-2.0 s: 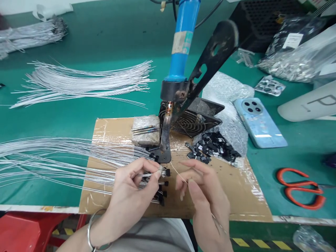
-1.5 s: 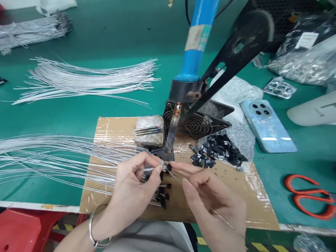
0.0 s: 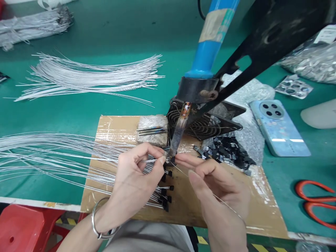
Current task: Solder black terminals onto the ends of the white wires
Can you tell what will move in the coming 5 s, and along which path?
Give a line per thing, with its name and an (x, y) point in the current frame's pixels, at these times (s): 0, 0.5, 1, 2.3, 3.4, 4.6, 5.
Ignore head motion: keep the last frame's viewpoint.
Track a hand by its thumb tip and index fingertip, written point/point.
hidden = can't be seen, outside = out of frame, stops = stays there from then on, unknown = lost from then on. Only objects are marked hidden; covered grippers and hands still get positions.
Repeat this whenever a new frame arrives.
right hand: (189, 167)/(194, 184) (187, 168)/(193, 185) (187, 167)/(191, 184) (186, 169)/(190, 184) (185, 169)/(189, 185) (183, 172)/(186, 185) (180, 173)/(186, 185)

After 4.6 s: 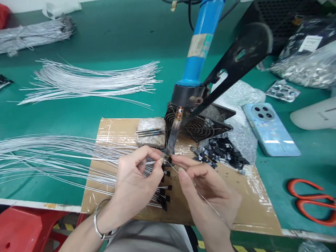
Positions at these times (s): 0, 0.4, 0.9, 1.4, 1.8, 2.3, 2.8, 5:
thin silver solder wire: (200, 194) (199, 194) (198, 193) (198, 194) (198, 194) (200, 194) hidden (212, 208)
small bunch of white wires: (84, 160) (83, 161) (83, 161) (83, 161) (82, 162) (82, 163) (71, 165) hidden
small black terminal: (170, 160) (169, 161) (170, 161) (169, 162) (169, 161) (168, 164) (155, 167) hidden
left hand: (159, 161)/(163, 166) (161, 161)/(164, 166) (160, 162)/(164, 167) (160, 163)/(165, 168) (160, 163)/(164, 168) (158, 164)/(161, 170) (149, 167)/(153, 170) (105, 145)/(116, 144)
right hand: (180, 171)/(183, 184) (178, 172)/(183, 183) (176, 172)/(181, 181) (177, 172)/(180, 181) (176, 171)/(179, 179) (183, 169)/(186, 177) (270, 174)/(234, 162) (212, 187)/(196, 185)

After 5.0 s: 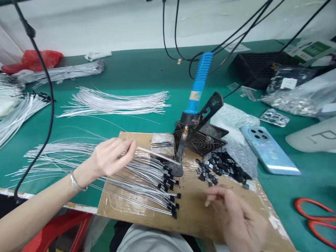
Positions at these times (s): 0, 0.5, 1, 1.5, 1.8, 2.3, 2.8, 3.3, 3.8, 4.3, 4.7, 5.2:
thin silver solder wire: (219, 213) (200, 208) (203, 207) (200, 210) (202, 201) (202, 203) (205, 202) (204, 198) (202, 197) (203, 199) (205, 199) (205, 201)
small bunch of white wires: (118, 142) (106, 177) (107, 178) (105, 178) (108, 175) (109, 174) (111, 173) stops
left hand: (130, 149)/(139, 149) (152, 196)/(161, 184) (169, 193)/(170, 203) (172, 197)/(173, 206) (173, 192)/(173, 200) (173, 189)/(171, 197) (173, 189)/(170, 199) (173, 192)/(171, 202) (172, 191)/(170, 199) (172, 189)/(172, 199) (173, 184)/(172, 194) (173, 187)/(175, 196)
right hand: (218, 193)/(204, 193) (180, 199)/(181, 208) (183, 201)/(187, 210) (180, 200)/(182, 209) (198, 189)/(186, 196) (185, 192)/(176, 190) (182, 191)/(178, 193) (184, 193)/(180, 197) (183, 190)/(179, 196) (183, 189)/(179, 193) (186, 187)/(178, 186) (181, 190)/(179, 192)

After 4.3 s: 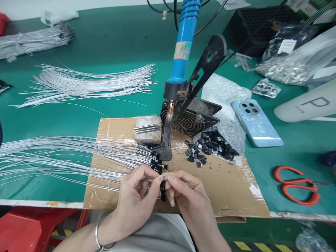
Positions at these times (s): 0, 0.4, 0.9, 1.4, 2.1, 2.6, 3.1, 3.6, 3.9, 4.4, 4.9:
thin silver solder wire: (189, 184) (191, 185) (191, 187) (191, 184) (191, 185) (192, 185) (192, 185) (192, 188) (193, 189) (222, 191) (227, 187)
left hand: (158, 177)/(158, 187) (158, 173)/(158, 183) (159, 175)/(161, 184) (160, 180)/(161, 189) (159, 176)/(159, 185) (160, 176)/(160, 184) (159, 178)/(161, 185) (161, 173)/(161, 184) (161, 174)/(162, 183) (159, 170)/(160, 173) (159, 171)/(161, 175)
right hand: (169, 177)/(166, 180) (172, 175)/(165, 174) (167, 178)/(165, 180) (171, 180)/(169, 188) (171, 178)/(168, 181) (173, 177)/(168, 182) (172, 175)/(169, 181) (171, 175)/(166, 178) (170, 175)/(165, 178) (198, 164)/(203, 165) (198, 165)/(198, 163)

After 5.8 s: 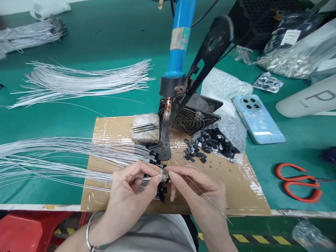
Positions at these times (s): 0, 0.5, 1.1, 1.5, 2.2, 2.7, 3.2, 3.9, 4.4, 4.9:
thin silver solder wire: (203, 194) (202, 196) (201, 195) (201, 195) (198, 190) (196, 196) (194, 179) stops
small bunch of white wires: (80, 172) (81, 172) (81, 172) (81, 172) (82, 168) (80, 162) (83, 155) stops
small black terminal: (166, 176) (166, 177) (165, 176) (166, 175) (167, 169) (165, 162) (164, 153) stops
left hand: (159, 175)/(160, 183) (160, 176)/(161, 185) (160, 176)/(161, 184) (161, 176)/(161, 183) (160, 169)/(159, 175) (158, 163)/(158, 167) (158, 156)/(157, 159) stops
right hand: (170, 173)/(167, 172) (169, 175)/(167, 175) (170, 175)/(167, 174) (169, 173)/(167, 173) (192, 173)/(183, 164) (176, 173)/(182, 185) (176, 160)/(181, 173) (177, 159)/(180, 169) stops

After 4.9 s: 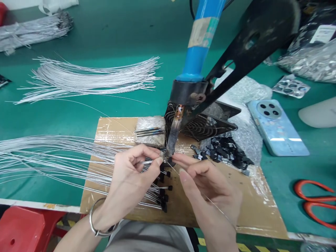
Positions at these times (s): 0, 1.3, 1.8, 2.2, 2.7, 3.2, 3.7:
right hand: (180, 169)/(186, 184) (180, 169)/(184, 182) (179, 169)/(183, 181) (179, 169)/(182, 181) (178, 169)/(181, 180) stops

